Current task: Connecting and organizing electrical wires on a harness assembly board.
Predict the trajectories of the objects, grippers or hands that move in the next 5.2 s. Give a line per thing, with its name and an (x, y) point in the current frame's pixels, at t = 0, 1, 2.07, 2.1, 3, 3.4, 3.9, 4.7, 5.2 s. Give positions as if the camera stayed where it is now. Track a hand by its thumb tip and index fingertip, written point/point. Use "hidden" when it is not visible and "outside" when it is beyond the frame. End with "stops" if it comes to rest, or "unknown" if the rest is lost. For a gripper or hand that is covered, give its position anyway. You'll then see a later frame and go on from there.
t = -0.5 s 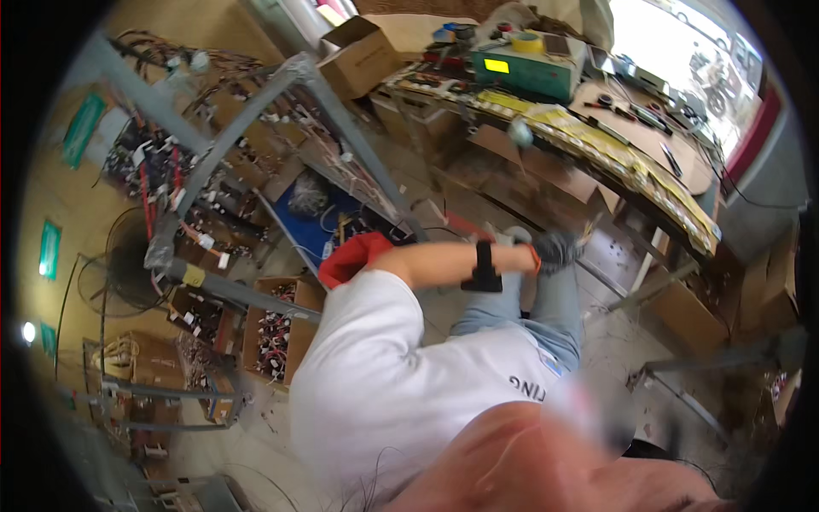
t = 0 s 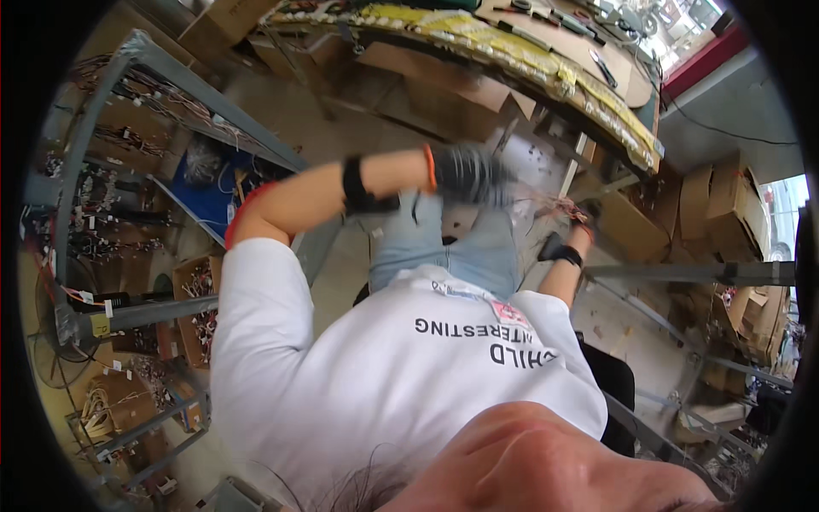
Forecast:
multicolored wire harness with white connectors: (544, 205) (437, 229) (373, 126) (372, 124) (421, 91) (429, 85) (432, 86) (435, 94) (442, 99)
left hand: (503, 204)/(521, 185) (378, 150)/(384, 156) (399, 102)/(392, 99) (389, 92)/(389, 93) (435, 61)/(440, 65) (425, 52)/(436, 57) (431, 52)/(440, 65) (444, 61)/(450, 72) (425, 53)/(429, 52)
right hand: (577, 204)/(582, 203) (555, 307)/(553, 297) (427, 58)/(416, 55) (432, 63)/(421, 61) (462, 60)/(459, 60) (463, 59)/(461, 58) (469, 56)/(463, 60) (463, 55)/(467, 54) (490, 68)/(484, 69)

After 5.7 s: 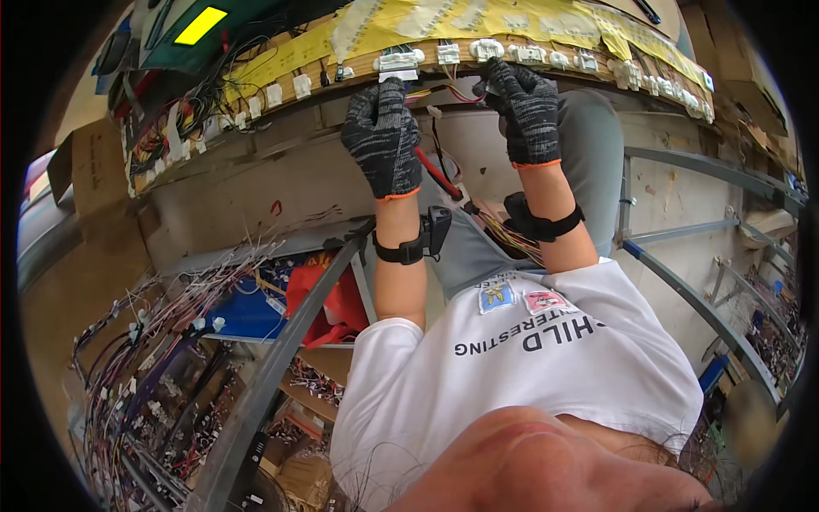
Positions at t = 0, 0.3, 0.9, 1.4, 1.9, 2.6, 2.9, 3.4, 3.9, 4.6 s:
multicolored wire harness with white connectors: (458, 195) (459, 193) (468, 183) (525, 156) (516, 138) (536, 149) (541, 145) (531, 146) (538, 151) (543, 148)
left hand: (391, 86)/(397, 92) (391, 82)/(400, 90) (391, 75)/(396, 81) (492, 116)/(512, 127) (503, 140)/(519, 136) (529, 123)/(527, 122) (498, 150)/(484, 135) (512, 126)/(513, 117) (525, 127)/(530, 121) (547, 129)/(553, 112)
right hand: (492, 68)/(485, 68) (496, 66)/(487, 72) (444, 114)/(434, 103) (529, 114)/(518, 104) (540, 79)/(525, 84) (551, 94)/(546, 90) (557, 98)/(551, 84) (554, 104)/(553, 85) (557, 103)/(556, 85) (560, 121)/(564, 91)

